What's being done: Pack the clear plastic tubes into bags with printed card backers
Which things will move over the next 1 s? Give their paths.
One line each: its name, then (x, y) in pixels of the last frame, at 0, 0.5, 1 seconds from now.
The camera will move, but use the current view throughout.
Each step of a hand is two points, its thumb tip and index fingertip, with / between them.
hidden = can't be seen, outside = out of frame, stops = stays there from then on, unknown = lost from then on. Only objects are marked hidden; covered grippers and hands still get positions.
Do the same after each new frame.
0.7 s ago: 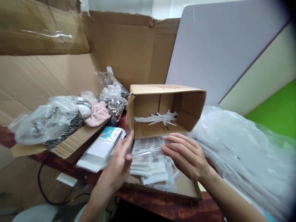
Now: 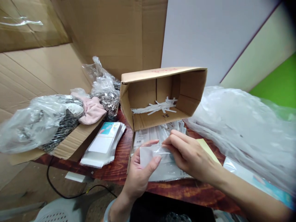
clear plastic bag with printed card backer: (161, 162) (175, 165) (280, 196)
left hand: (160, 156)/(155, 143) (172, 163)/(165, 153) unknown
right hand: (168, 145)/(168, 150) (180, 146)/(181, 151) (282, 172)/(268, 167)

